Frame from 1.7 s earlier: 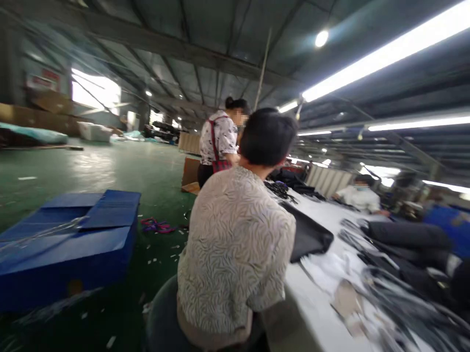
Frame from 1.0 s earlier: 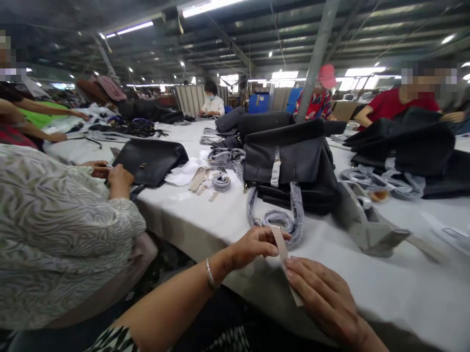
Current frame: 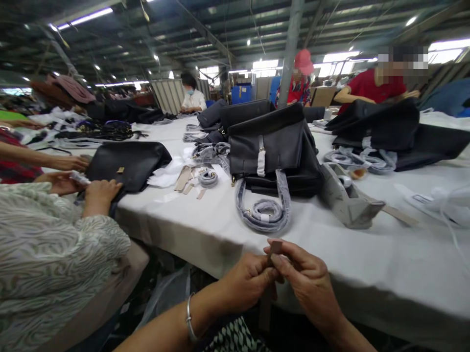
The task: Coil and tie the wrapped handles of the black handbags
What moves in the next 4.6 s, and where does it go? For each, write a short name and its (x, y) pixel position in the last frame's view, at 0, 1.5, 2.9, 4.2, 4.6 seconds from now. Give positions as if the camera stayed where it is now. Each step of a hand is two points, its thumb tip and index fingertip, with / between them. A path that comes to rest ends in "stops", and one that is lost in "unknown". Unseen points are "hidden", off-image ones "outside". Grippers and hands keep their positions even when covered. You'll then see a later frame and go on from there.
beige cardboard strip: (272, 279) (275, 236) (265, 241) (269, 236) (270, 240)
coiled plastic-wrapped strap: (267, 211) (269, 200) (266, 212) stops
left hand: (283, 269)/(280, 289) (258, 219)/(260, 206) (266, 227)/(267, 214) (264, 226)/(260, 220) (263, 227)/(260, 218)
right hand: (274, 259)/(268, 249) (263, 214)/(265, 207) (272, 217)/(266, 214) (268, 206)/(267, 208) (281, 249)/(269, 236)

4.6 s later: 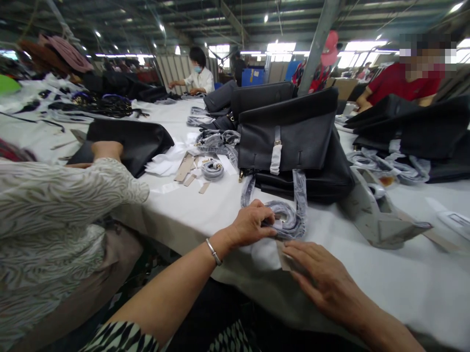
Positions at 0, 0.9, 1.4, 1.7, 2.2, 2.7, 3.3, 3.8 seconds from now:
beige cardboard strip: (283, 253) (266, 249) (270, 245) (272, 246) (274, 248) (275, 237) (274, 226) (276, 226)
left hand: (274, 235)/(271, 225) (273, 234)/(275, 210) (273, 234)/(274, 216) (273, 234)/(277, 218) (275, 232)/(277, 219) (274, 232)/(279, 220) (268, 230)/(277, 212) (273, 221)/(277, 211)
right hand: (296, 266)/(283, 249) (286, 226)/(281, 216) (285, 221)/(280, 219) (283, 223)/(279, 222) (280, 260)/(277, 251) (278, 250)/(277, 253) (276, 217)/(274, 221) (277, 216)/(277, 220)

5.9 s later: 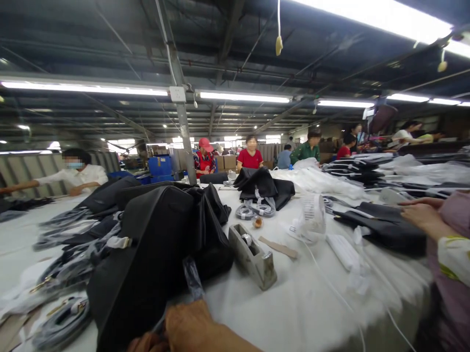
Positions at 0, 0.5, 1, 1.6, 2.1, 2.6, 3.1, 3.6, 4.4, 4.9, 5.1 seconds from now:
coiled plastic-wrapped strap: hidden hidden hidden (173, 341) (167, 333) (164, 334) (165, 337) (171, 339) (172, 350) (181, 337) (183, 336)
right hand: (168, 342)/(169, 329) (173, 342)/(167, 338) (169, 339)/(174, 330) (169, 336)/(167, 343) (166, 351)/(161, 351) outside outside outside outside/(171, 342) (246, 246)/(246, 245) (259, 241)/(264, 253)

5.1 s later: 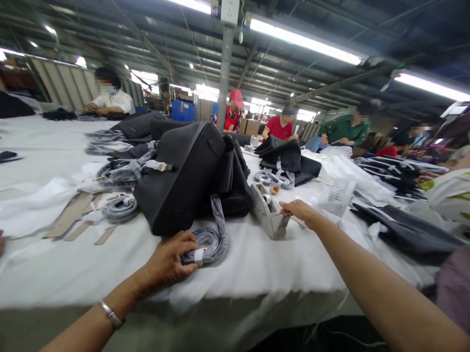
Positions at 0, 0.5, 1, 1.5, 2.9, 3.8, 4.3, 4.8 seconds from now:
beige cardboard strip: (198, 255) (199, 255) (199, 254) (200, 253) (198, 254) (192, 239) (188, 239) (196, 243)
coiled plastic-wrapped strap: (206, 244) (206, 245) (206, 244) (207, 243) (200, 244) (203, 231) (200, 232) (209, 234)
piece of clear tape: hidden (275, 211) (290, 215) (290, 226) (196, 263) (194, 242) (189, 240) (196, 244)
left hand: (192, 263)/(198, 253) (192, 261)/(198, 253) (194, 261)/(198, 252) (194, 262)/(199, 251) (196, 265)/(194, 257) (192, 248)/(194, 241) (184, 247)/(190, 245) (193, 256)/(194, 251)
right hand: (280, 202)/(283, 212) (279, 209)/(281, 212) (293, 213)/(298, 220) (286, 232)/(294, 240) (196, 267)/(197, 274) (193, 253)/(195, 249) (198, 243)/(201, 240) (217, 250)/(215, 249)

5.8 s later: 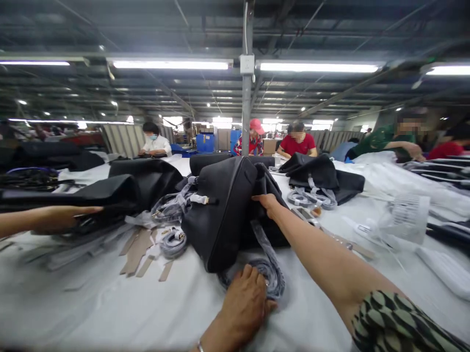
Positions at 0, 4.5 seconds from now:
black handbag with wrapped handle: (220, 210) (244, 203)
left hand: (278, 307)/(264, 288) (248, 327)/(243, 288)

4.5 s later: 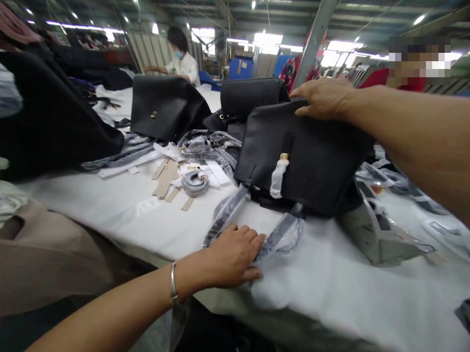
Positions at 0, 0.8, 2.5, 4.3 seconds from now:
black handbag with wrapped handle: (301, 156) (302, 159) (291, 147) (276, 151)
coiled strap with gold clasps: (195, 182) (195, 182) (195, 182) (190, 160)
left hand: (265, 281)/(266, 246) (236, 265)/(228, 251) (266, 277)/(269, 274) (274, 276)/(270, 272)
right hand: (287, 112)/(291, 101) (285, 250)/(286, 250) (316, 233)/(301, 231) (202, 174)/(200, 167)

